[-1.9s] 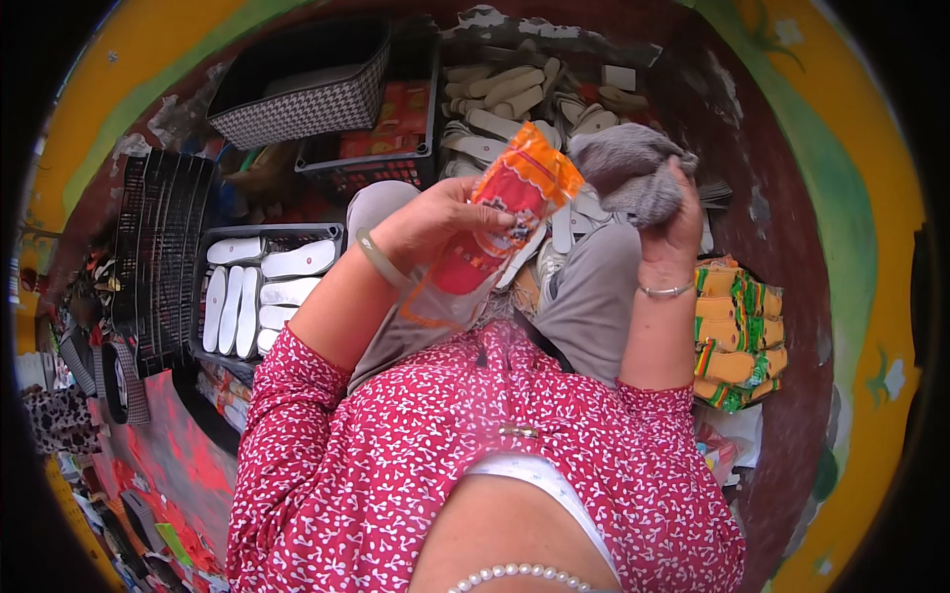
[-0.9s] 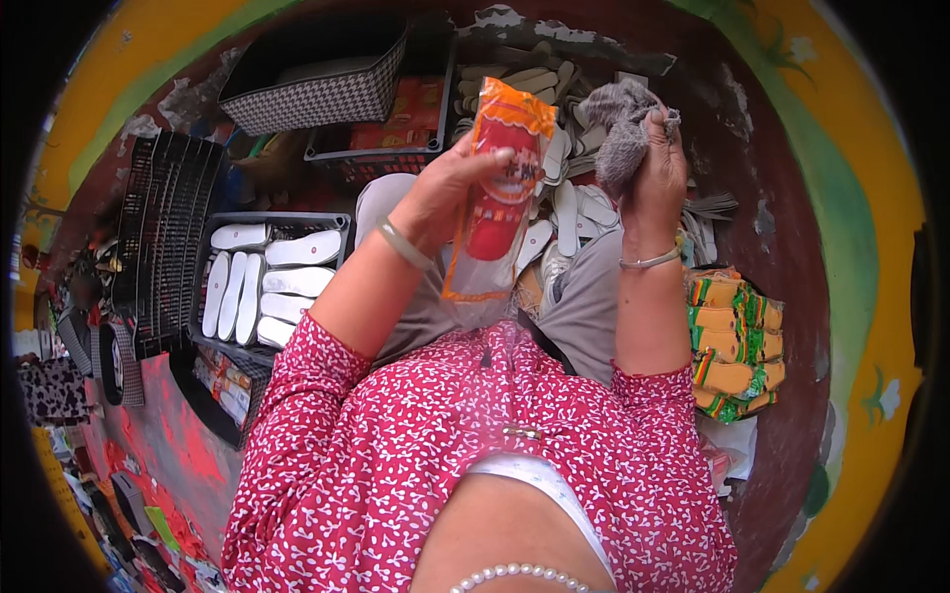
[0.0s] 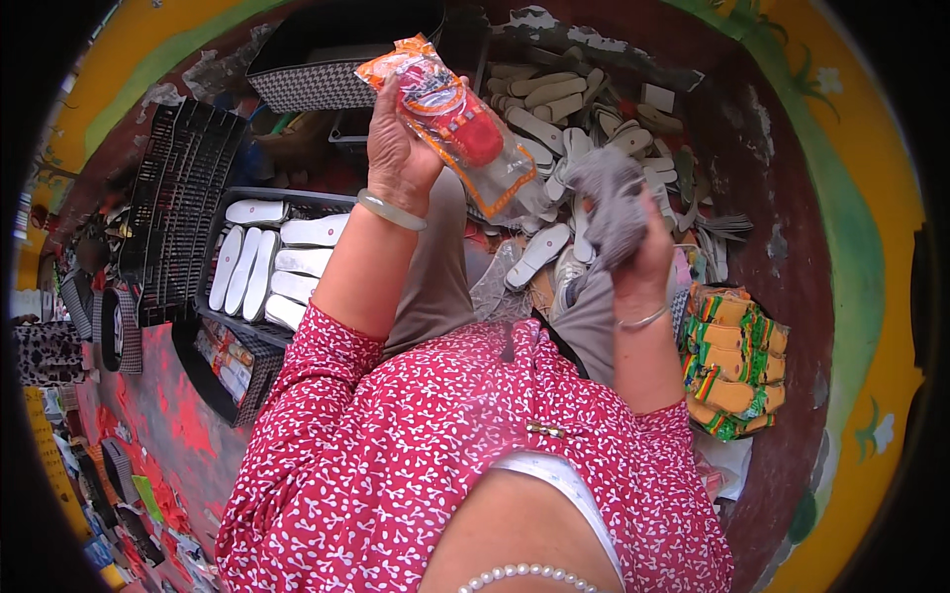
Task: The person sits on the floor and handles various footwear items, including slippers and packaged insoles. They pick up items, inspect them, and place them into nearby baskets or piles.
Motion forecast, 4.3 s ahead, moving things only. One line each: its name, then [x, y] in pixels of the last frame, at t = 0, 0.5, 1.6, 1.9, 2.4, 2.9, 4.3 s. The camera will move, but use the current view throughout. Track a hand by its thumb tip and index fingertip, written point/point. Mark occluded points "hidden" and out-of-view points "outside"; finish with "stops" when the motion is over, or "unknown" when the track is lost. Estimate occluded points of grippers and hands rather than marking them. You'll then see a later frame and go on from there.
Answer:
red insoles in orange packet: [450, 126] [510, 128] [437, 128] [425, 120] [479, 134] [332, 148] [321, 148]
gray cloth: [609, 205] [535, 201] [588, 257] [617, 166] [521, 192] [578, 182] [478, 120]
left hand: [400, 80]/[429, 66] [515, 132]/[519, 97] [402, 101]/[388, 81] [398, 103]/[394, 89] [455, 128]/[478, 119] [279, 157]/[283, 138] [295, 150]/[286, 127]
right hand: [649, 190]/[620, 168] [529, 173]/[522, 137] [576, 232]/[565, 223] [635, 155]/[642, 124] [540, 175]/[542, 145] [581, 136]/[577, 147] [513, 133]/[507, 131]

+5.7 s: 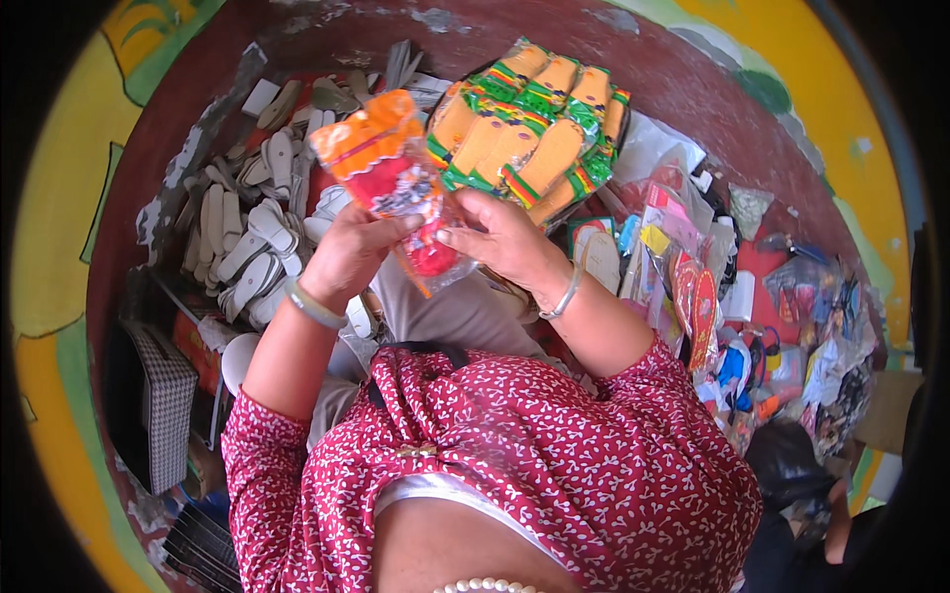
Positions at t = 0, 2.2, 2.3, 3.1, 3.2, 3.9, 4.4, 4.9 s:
red insoles in orange packet: [398, 190] [584, 240] [584, 240] [561, 209] [558, 211] [580, 182] hidden hidden
yellow insoles in green packets: [543, 163] [531, 157] [529, 157] [532, 150] [530, 146] [532, 150] [538, 159] [538, 165]
left hand: [411, 219]/[424, 191] [499, 233]/[520, 225] [499, 229]/[522, 217] [505, 222]/[530, 192] [504, 216]/[519, 198] [509, 221]/[525, 198] [511, 233]/[529, 210] [523, 263]/[554, 229]
right hand: [441, 237]/[431, 214] [581, 253]/[578, 246] [580, 251]/[578, 244] [552, 221]/[553, 209] [553, 220]/[554, 211] [561, 198]/[573, 184] [537, 204]/[563, 173] [566, 226]/[589, 201]

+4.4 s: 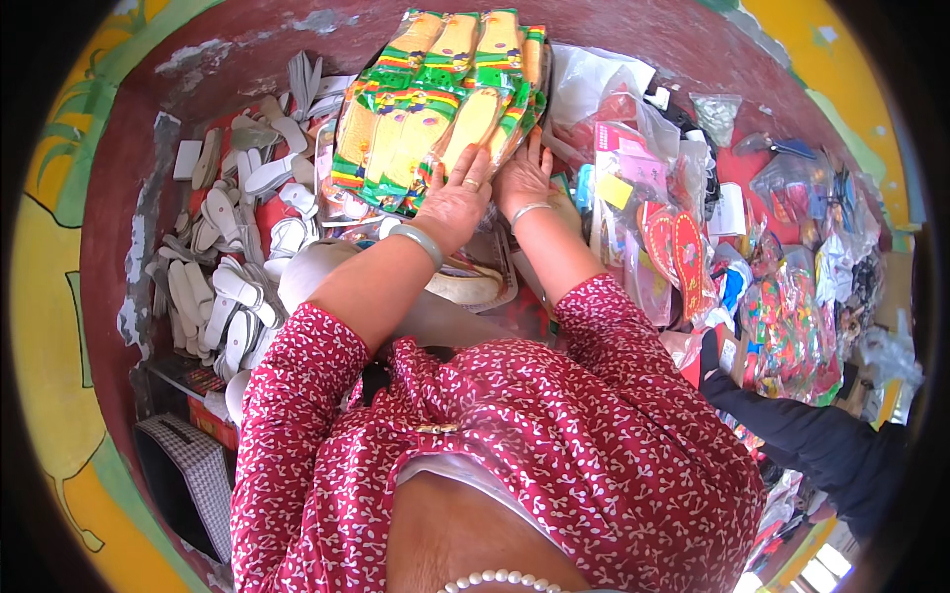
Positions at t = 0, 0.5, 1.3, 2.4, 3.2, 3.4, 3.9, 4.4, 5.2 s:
green and white insole stack: hidden hidden hidden hidden [281, 219] [281, 219] [281, 219] [281, 219] [301, 198]
left hand: [472, 206]/[483, 178] [491, 232]/[512, 191] [464, 195]/[461, 154] [442, 173]/[446, 146] [228, 365]/[225, 350] [236, 390]/[232, 377] [246, 402]/[243, 391] [240, 417]/[236, 403] [262, 401]/[257, 387]
right hand: [493, 169]/[510, 131] [525, 184]/[541, 153] [498, 131]/[520, 111] [462, 142]/[474, 118] [417, 162]/[428, 119] [425, 160]/[434, 120] [433, 150]/[442, 112] [381, 159]/[370, 136] [332, 223]/[318, 219]

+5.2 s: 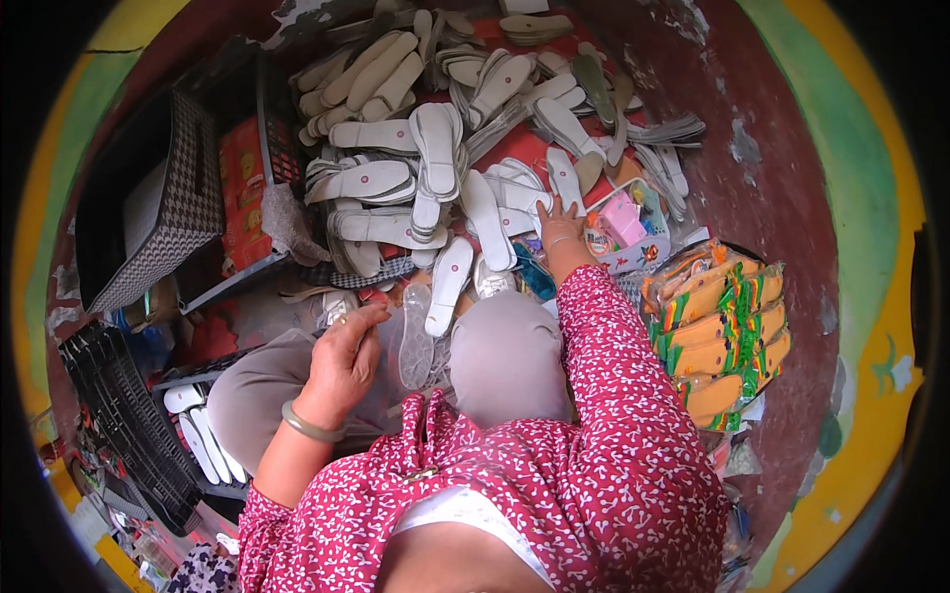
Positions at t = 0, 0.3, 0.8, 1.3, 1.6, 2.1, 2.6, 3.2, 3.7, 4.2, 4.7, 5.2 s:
green and white insole stack: [564, 181] [548, 205] [551, 229] [389, 291] [344, 293] [365, 282] [370, 303] [367, 311] [366, 300] [366, 303] [361, 312] [358, 316]
white insoles in orange packet: [598, 237] [598, 237] [598, 237] [598, 237] [592, 232] [580, 223] [568, 214] [494, 291] [485, 297] stops
white insoles in orange packet: hidden hidden hidden hidden hidden hidden hidden [599, 238] [580, 226] [561, 216] [543, 206] [583, 139]
left hand: [369, 333]/[382, 315] [378, 339]/[391, 322] [398, 341]/[410, 322] [366, 296]/[373, 259] [326, 298]/[328, 272] [348, 286]/[351, 266] [358, 305]/[365, 287] [357, 313]/[365, 293] [361, 296]/[361, 277] [365, 296]/[365, 276] [357, 312]/[361, 290] [351, 323]/[359, 302]
right hand: [549, 227]/[543, 203] [530, 233]/[529, 218] [567, 268]/[569, 241] [499, 299]/[475, 262] [570, 187]/[573, 180] [550, 210]/[557, 206] [586, 206]/[580, 205] [542, 239]/[536, 239] [547, 206]/[542, 199] [542, 217]/[544, 214] [557, 207]/[557, 207] [594, 153]/[587, 150]

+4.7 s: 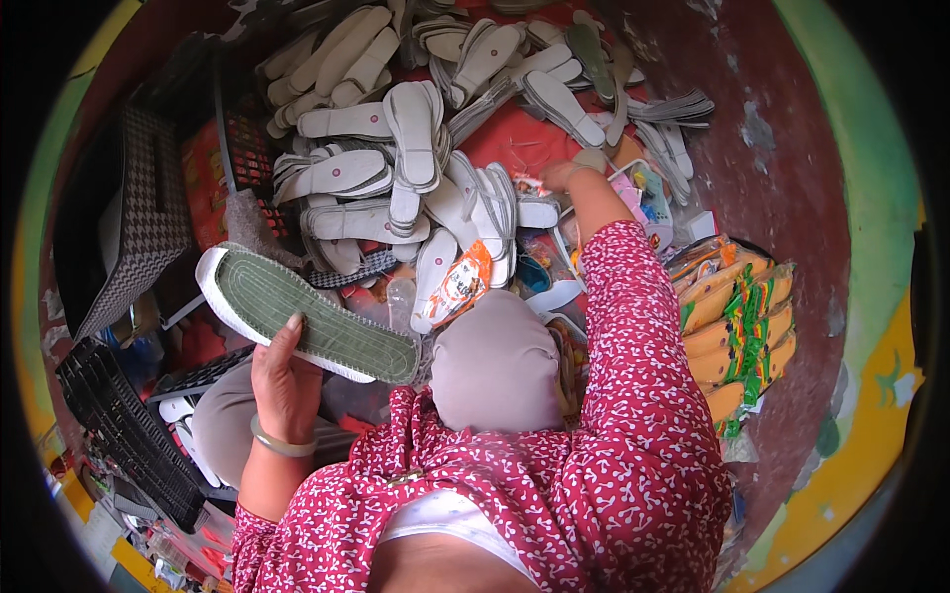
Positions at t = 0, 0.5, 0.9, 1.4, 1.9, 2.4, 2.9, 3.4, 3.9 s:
green and white insole stack: [309, 314] [312, 311] [310, 303] [324, 288] [373, 260] stops
white insoles in orange packet: [459, 283] [459, 283] [459, 283] [441, 291] [436, 247] [250, 415] [289, 423] [272, 323] [310, 341]
white insoles in orange packet: [528, 182] [564, 113] [514, 198] [463, 252] [536, 189] [434, 413] [352, 353] [238, 351] [305, 361]
bundle of tan insoles: hidden hidden hidden hidden hidden hidden hidden [523, 426] [525, 375]
left hand: [293, 324]/[301, 299] [287, 335]/[296, 312] [290, 331]/[296, 310] [292, 320]/[290, 298] [333, 315]/[346, 284] [273, 338]/[279, 297] [283, 347]/[309, 318] [243, 292]/[229, 260] [301, 314]/[302, 302]
right hand: [545, 183]/[547, 183] [581, 128]/[573, 124] [527, 205]/[521, 199] [487, 256]/[487, 248] [558, 209]/[543, 175] [470, 396]/[459, 350] [403, 321]/[399, 282] [692, 401]/[697, 375] [549, 361]/[551, 346]

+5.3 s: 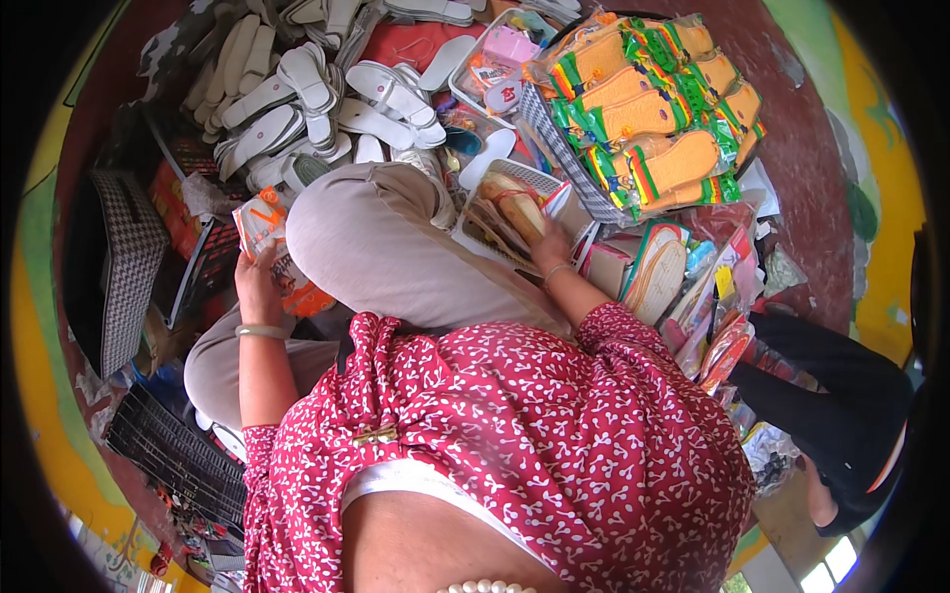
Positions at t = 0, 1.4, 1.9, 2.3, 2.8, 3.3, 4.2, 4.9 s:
bundle of tan insoles: [515, 211] [493, 235] [493, 251] stops
flamingo-print insole packet: [564, 205] [548, 223] [563, 236] [593, 248] [562, 253] [567, 245] [559, 243] [555, 243]
right hand: [542, 239]/[549, 223] [547, 233]/[548, 238] [556, 244]/[556, 241] [552, 227]/[557, 212] [551, 270]/[551, 263] [571, 261]/[574, 258] [541, 283]/[540, 278] [550, 273]/[538, 263]

